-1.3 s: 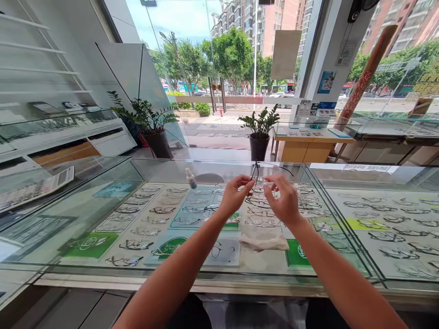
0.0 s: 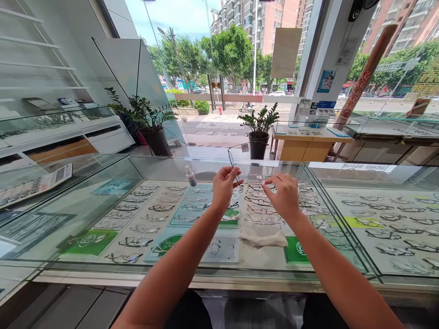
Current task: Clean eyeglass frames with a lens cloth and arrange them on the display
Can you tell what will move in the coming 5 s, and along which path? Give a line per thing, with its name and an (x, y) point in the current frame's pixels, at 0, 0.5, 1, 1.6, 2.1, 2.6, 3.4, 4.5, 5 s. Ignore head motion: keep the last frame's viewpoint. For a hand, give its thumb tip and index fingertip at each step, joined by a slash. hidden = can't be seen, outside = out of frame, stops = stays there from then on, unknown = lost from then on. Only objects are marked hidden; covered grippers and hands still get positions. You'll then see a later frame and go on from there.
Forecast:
thin dark-rimmed eyeglasses: (235, 170) (256, 179) (261, 178) (272, 174) (273, 170) (258, 180) (263, 176) (269, 172) (269, 171)
small spray bottle: (191, 177) (191, 177) (191, 177) (188, 175) (200, 161) (230, 177) (237, 183) hidden hidden
left hand: (238, 167)/(237, 171) (261, 185)/(254, 187) (251, 176)/(252, 176) (201, 174)/(186, 171) (210, 161)/(207, 162) (227, 162)/(235, 183) (242, 171)/(242, 189) unknown
right hand: (264, 184)/(266, 185) (253, 192)/(252, 182) (256, 189)/(255, 178) (266, 181)/(264, 174) (266, 180)/(264, 173) (257, 191)/(251, 186) (264, 185)/(255, 179) (270, 177)/(262, 172) (271, 178)/(262, 172)

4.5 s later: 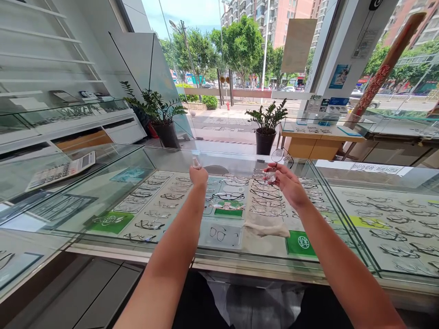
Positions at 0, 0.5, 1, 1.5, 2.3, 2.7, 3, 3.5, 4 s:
thin dark-rimmed eyeglasses: (274, 165) (275, 165) (276, 163) (289, 158) (286, 160) (284, 161) (283, 161) (280, 164) (277, 165)
beige lens cloth: (267, 230) (267, 230) (267, 230) (267, 230) (270, 203) (257, 183) (255, 180) stops
right hand: (276, 171)/(268, 166) (276, 171)/(268, 166) (279, 169)/(271, 164) (289, 163)/(284, 158) (286, 164)/(280, 159) (284, 166)/(278, 161) (284, 167)/(277, 161) (281, 169)/(274, 164) (278, 172)/(271, 165)

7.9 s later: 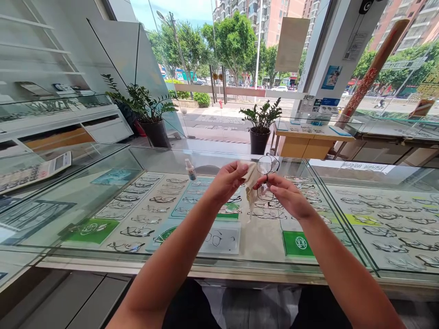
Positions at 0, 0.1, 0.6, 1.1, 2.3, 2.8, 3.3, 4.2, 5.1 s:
beige lens cloth: (251, 186) (249, 186) (251, 187) (248, 188) (252, 184) (255, 179) (255, 185) (254, 194) (255, 193)
left hand: (249, 165)/(249, 170) (250, 166)/(249, 172) (252, 167)/(245, 176) (253, 167)/(250, 177) (262, 174)/(252, 171) (263, 174)/(256, 168) (260, 172)/(257, 183) (271, 184)/(264, 179) (267, 180)/(261, 185)
right hand: (269, 187)/(258, 182) (269, 188)/(258, 183) (267, 189)/(257, 187) (263, 188)/(255, 192) (262, 189)/(254, 195) (263, 191)/(254, 197) (262, 190)/(252, 194) (266, 180)/(262, 196) (264, 183)/(258, 195)

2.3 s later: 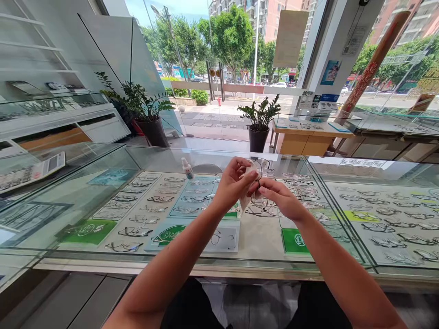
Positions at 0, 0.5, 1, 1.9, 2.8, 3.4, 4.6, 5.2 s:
thin dark-rimmed eyeglasses: (258, 180) (258, 180) (257, 181) (262, 182) (261, 183) (257, 185) (262, 184) (257, 190)
beige lens cloth: (249, 183) (252, 177) (252, 184) (251, 193) (251, 192) (250, 191) (249, 196) (247, 195)
left hand: (258, 172)/(248, 169) (260, 172)/(253, 166) (257, 171)/(253, 181) (267, 183)/(261, 177) (264, 178)/(258, 184) (262, 175)/(254, 183) (261, 184)/(259, 181) (254, 168)/(252, 184)
right hand: (259, 188)/(251, 194) (259, 190)/(251, 196) (259, 189)/(249, 193) (262, 179)/(259, 195) (261, 181)/(255, 194) (258, 189)/(252, 199) (265, 184)/(259, 194) (257, 190)/(252, 201)

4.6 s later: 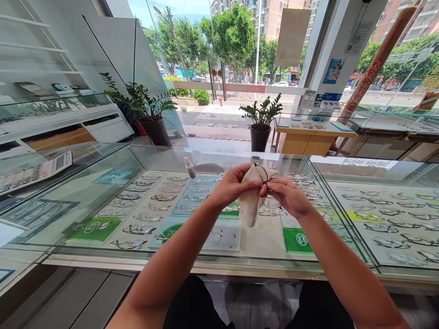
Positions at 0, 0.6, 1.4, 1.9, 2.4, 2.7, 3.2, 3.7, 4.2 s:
thin dark-rimmed eyeglasses: (264, 183) (259, 189) (260, 187) (274, 172) (272, 173) (272, 174) (269, 174) (270, 174) (276, 174)
beige lens cloth: (252, 195) (249, 194) (249, 195) (260, 194) (265, 202) stops
left hand: (263, 183)/(261, 180) (257, 167)/(254, 183) (257, 166)/(256, 181) (262, 170)/(264, 179) (269, 177)/(270, 189) (269, 177)/(266, 190) (270, 179)/(269, 189) (276, 189)/(275, 180) (277, 191)/(277, 183)
right hand: (267, 183)/(261, 193) (259, 189)/(254, 199) (260, 187)/(255, 197) (283, 169)/(274, 175) (278, 170)/(269, 174) (276, 170)/(265, 172) (271, 174)/(259, 175) (272, 173)/(261, 175) (276, 170)/(267, 174)

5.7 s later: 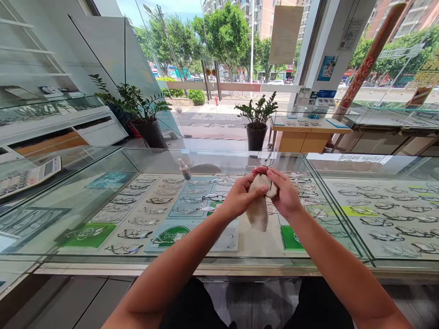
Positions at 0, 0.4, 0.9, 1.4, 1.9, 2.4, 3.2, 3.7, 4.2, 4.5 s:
thin dark-rimmed eyeglasses: (268, 172) (263, 171) (265, 171) (267, 168) (266, 169) (265, 171) (268, 171) (292, 154) (286, 164) (276, 180)
beige lens cloth: (259, 202) (255, 201) (253, 202) (252, 199) (252, 201) (250, 200) (255, 199) (270, 212) (281, 248) (278, 244)
left hand: (270, 187)/(268, 185) (266, 179)/(265, 181) (258, 173)/(263, 176) (263, 178)/(258, 179) (263, 178)/(259, 180) (263, 179)/(266, 181) (264, 176)/(267, 183) (276, 195)/(276, 203) (289, 228)/(286, 231) (266, 188)/(256, 162)
right hand: (266, 171)/(257, 171) (262, 180)/(252, 170) (261, 183)/(252, 170) (264, 177)/(258, 165) (262, 178)/(257, 165) (261, 180)/(254, 169) (270, 169)/(260, 170) (295, 154)/(286, 155) (287, 160)/(279, 167) (277, 178)/(275, 190)

